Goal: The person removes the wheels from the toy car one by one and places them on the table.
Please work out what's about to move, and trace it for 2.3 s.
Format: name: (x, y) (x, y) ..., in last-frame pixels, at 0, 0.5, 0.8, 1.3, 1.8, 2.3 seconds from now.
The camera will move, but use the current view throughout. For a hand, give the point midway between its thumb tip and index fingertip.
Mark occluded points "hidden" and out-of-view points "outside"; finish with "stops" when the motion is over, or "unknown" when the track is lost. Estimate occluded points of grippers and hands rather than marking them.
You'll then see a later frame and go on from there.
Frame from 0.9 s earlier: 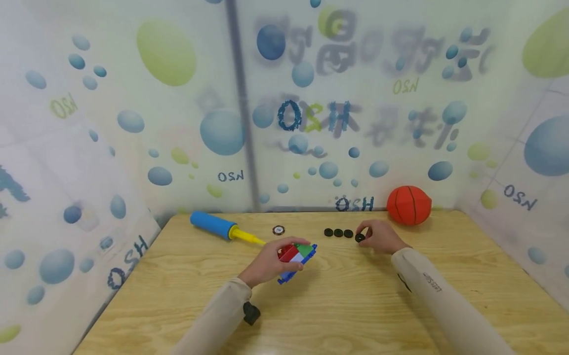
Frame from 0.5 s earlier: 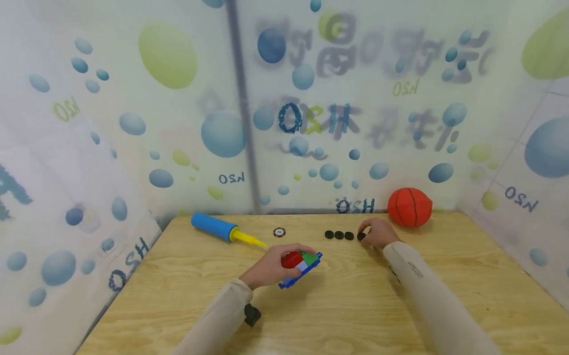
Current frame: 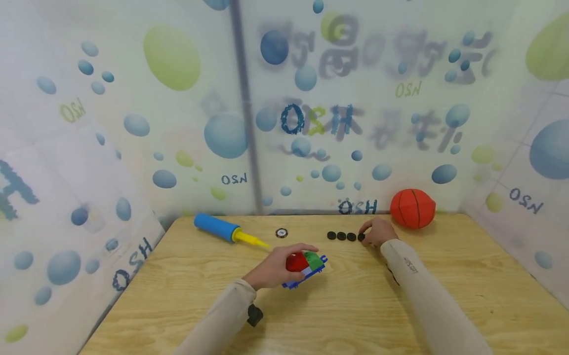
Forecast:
red, green and blue toy block car: (303, 266) (307, 270) (307, 266) (305, 261) (310, 258) (314, 261)
left hand: (308, 263) (308, 266) (307, 264) (303, 257) (299, 253) (295, 257)
right hand: (357, 239) (355, 239) (335, 239) (310, 256) (313, 255) (315, 259)

